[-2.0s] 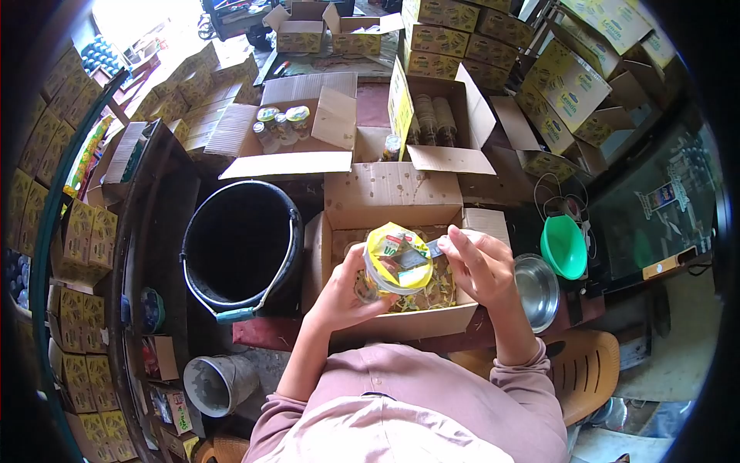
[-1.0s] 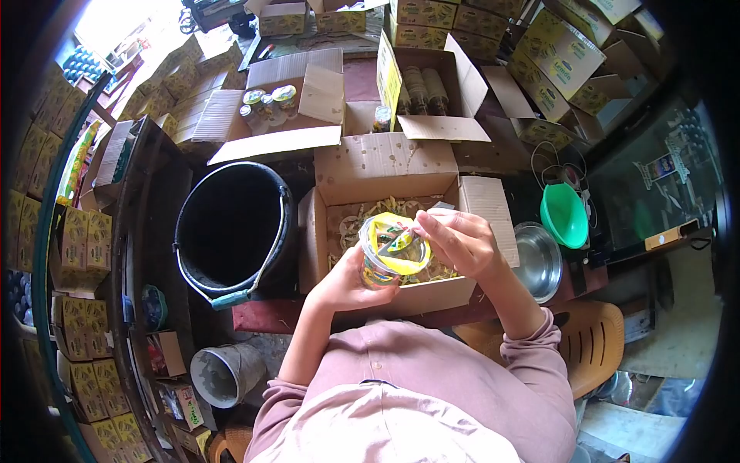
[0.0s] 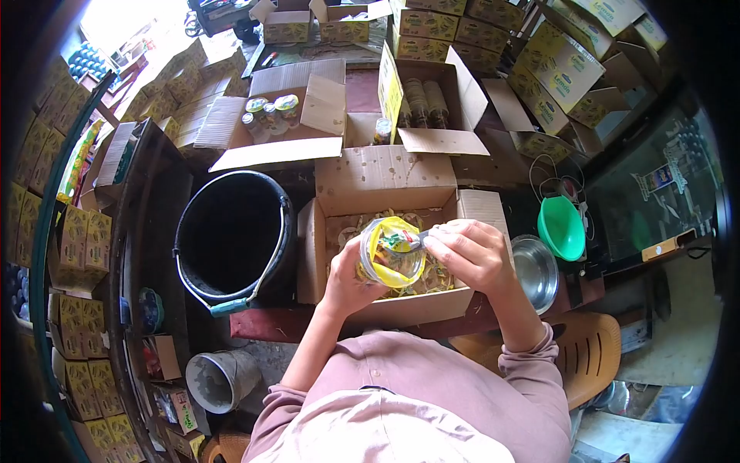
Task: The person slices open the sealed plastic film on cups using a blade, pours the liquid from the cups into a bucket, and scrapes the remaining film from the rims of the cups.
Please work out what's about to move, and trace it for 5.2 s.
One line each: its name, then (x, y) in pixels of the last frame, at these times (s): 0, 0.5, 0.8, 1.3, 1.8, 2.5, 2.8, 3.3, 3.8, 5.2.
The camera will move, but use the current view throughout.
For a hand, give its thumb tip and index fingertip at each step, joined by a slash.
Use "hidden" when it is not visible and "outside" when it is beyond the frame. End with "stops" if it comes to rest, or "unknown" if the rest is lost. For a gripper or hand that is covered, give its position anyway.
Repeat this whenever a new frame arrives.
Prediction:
clear plastic cup with yellow rim: (388, 253) (393, 256) (389, 247) (395, 252) (395, 282) (391, 282) (406, 250) (405, 251) (404, 252) (377, 274)
printed plastic film lid: (398, 243) (400, 241) (397, 234) (401, 238) (401, 251) (403, 246) (414, 232) (418, 234) (414, 237) (389, 250)
left hand: (395, 275)/(375, 233) (398, 279)/(386, 237) (396, 270)/(383, 233) (401, 282)/(393, 235) (391, 315)/(417, 279) (368, 280)/(418, 275) (415, 281)/(396, 224) (406, 284)/(402, 233) (402, 294)/(407, 243) (340, 299)/(395, 298)
right hand: (439, 251)/(433, 243) (431, 251)/(423, 238) (433, 236)/(422, 212) (426, 238)/(415, 210) (421, 247)/(415, 229) (419, 244)/(412, 232) (434, 229)/(428, 215) (439, 228)/(436, 202) (425, 238)/(421, 219) (396, 241)/(396, 233)

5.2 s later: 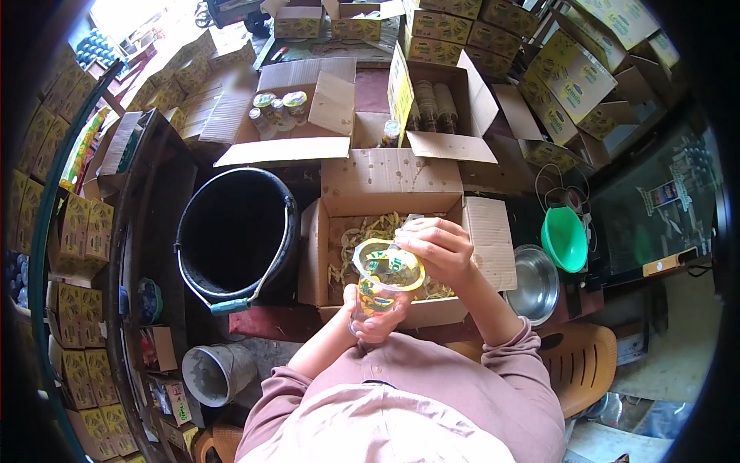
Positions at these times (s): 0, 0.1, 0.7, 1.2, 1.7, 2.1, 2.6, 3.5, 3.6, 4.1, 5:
clear plastic cup with yellow rim: (382, 284) (380, 285) (381, 288) (383, 271) (385, 287) (388, 292) (394, 298) (395, 288) (395, 284) (390, 256) (384, 255)
small metal blade: hidden hidden hidden (414, 249) (403, 262) (403, 269) (406, 276) (399, 260) (429, 227) (469, 240) (430, 253)
left hand: (342, 306)/(398, 309) (339, 308)/(396, 311) (344, 323)/(394, 285) (376, 314)/(387, 247) (382, 330)/(393, 264) (386, 336)/(399, 268) (389, 345)/(405, 274) (387, 334)/(406, 311) (387, 332)/(411, 292) (387, 294)/(379, 236) (406, 286)/(372, 230)
right hand: (402, 250)/(402, 243) (404, 248)/(406, 242) (448, 250)/(420, 227) (441, 247)/(438, 241) (424, 262)/(422, 254) (425, 269)/(421, 258) (423, 271)/(421, 261) (427, 250)/(423, 249) (444, 232)/(446, 229) (463, 251)/(470, 245) (421, 272)/(434, 266)

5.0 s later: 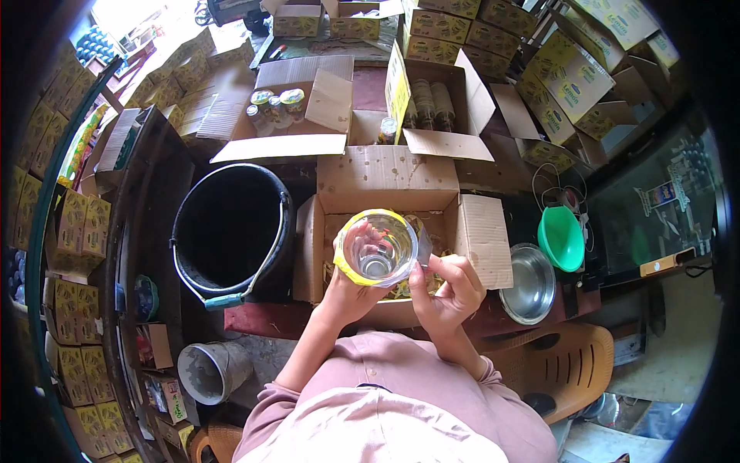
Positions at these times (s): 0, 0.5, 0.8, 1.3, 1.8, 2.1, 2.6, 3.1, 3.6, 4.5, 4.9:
clear plastic cup with yellow rim: (378, 249) (387, 262) (376, 250) (379, 250) (383, 259) (388, 266) (380, 245) (384, 249) (389, 259) (384, 254) (389, 263)
small metal blade: (424, 247) (431, 232) (436, 232) (424, 238) (429, 238) (432, 238) (430, 241) (425, 244) (437, 235) (426, 242) (430, 238)
left hand: (400, 281)/(365, 223) (404, 288)/(380, 232) (402, 286)/(369, 223) (403, 285)/(372, 223) (400, 289)/(376, 232) (397, 293)/(384, 236) (398, 278)/(378, 223) (402, 284)/(385, 230) (399, 289)/(390, 237) (394, 284)/(396, 247) (395, 292)/(396, 249)

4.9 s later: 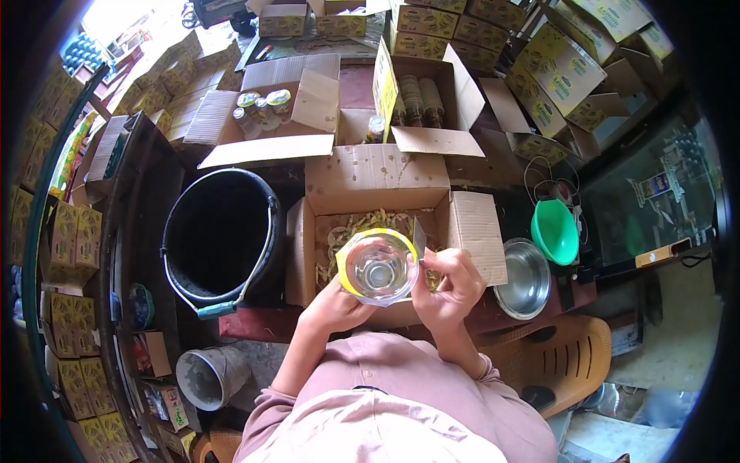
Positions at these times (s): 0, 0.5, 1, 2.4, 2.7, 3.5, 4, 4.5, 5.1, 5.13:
clear plastic cup with yellow rim: (379, 267) (373, 260) (381, 267) (378, 267) (377, 269) (385, 282) (383, 282) (381, 257) stops
left hand: (386, 296)/(385, 252) (393, 292)/(369, 232) (387, 295)/(377, 244) (387, 302)/(379, 247) (382, 303)/(385, 262) (382, 313)/(388, 257) (385, 317)/(390, 253) (386, 283)/(381, 234) (387, 288)/(372, 237) (387, 288)/(371, 237)

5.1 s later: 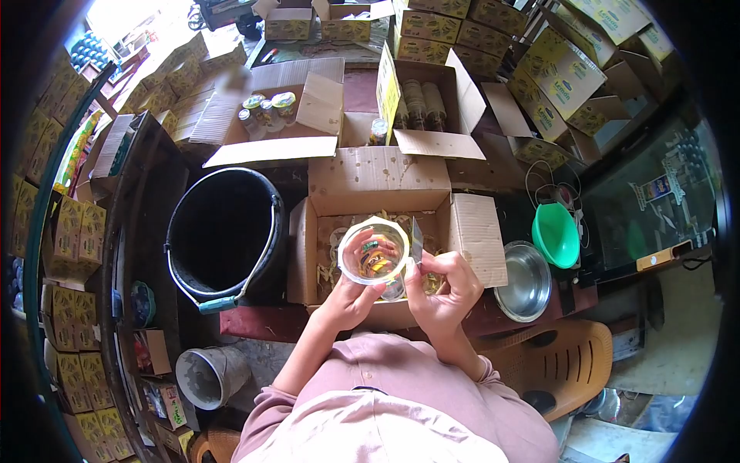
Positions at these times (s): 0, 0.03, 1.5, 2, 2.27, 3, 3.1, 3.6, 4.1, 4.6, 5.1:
clear plastic cup with yellow rim: (376, 255) (376, 255) (384, 276) (380, 285) (376, 272) (383, 269) (378, 265) (384, 274) (384, 280) (371, 270) (374, 274)
small metal blade: (416, 242) (416, 242) (417, 242) (409, 249) (417, 248) (418, 248) (422, 247) (418, 250) (419, 249) (415, 261) (416, 259)
left hand: (386, 283)/(372, 233) (386, 283)/(371, 233) (383, 306)/(387, 251) (391, 318)/(390, 258) (387, 307)/(371, 244) (396, 296)/(378, 247) (396, 294)/(374, 244) (394, 302)/(380, 249) (389, 308)/(386, 253) (381, 304)/(370, 244) (383, 307)/(375, 249)
right hand: (414, 265)/(421, 261) (413, 266)/(421, 262) (418, 266)/(424, 259) (411, 270)/(415, 262) (417, 271)/(422, 263) (415, 267)/(422, 264) (418, 268)/(425, 263) (418, 268)/(422, 263) (418, 269)/(424, 263) (410, 280)/(421, 279) (413, 279)/(421, 275)

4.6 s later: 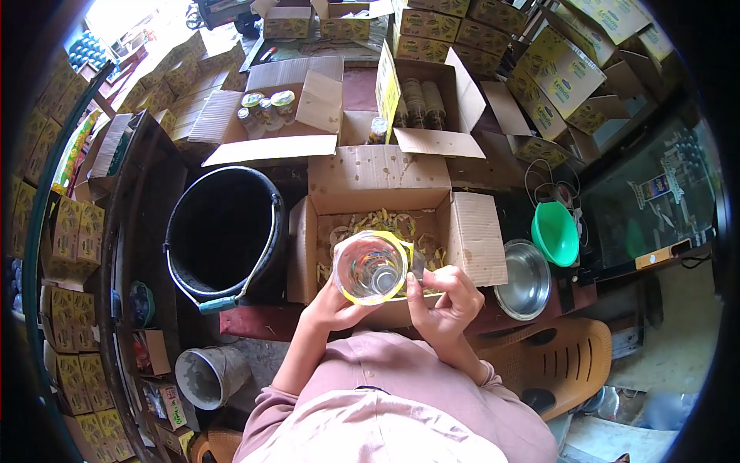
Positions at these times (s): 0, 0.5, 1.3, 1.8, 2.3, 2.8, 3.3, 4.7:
small metal blade: (417, 259) (418, 258) (419, 254) (408, 260) (405, 261) (402, 260) (411, 260) (412, 251)
left hand: (383, 303)/(372, 243) (386, 305)/(377, 248) (376, 298)/(373, 237) (380, 300)/(362, 239) (382, 297)/(367, 241) (389, 290)/(362, 235) (390, 301)/(375, 245) (399, 306)/(379, 246)

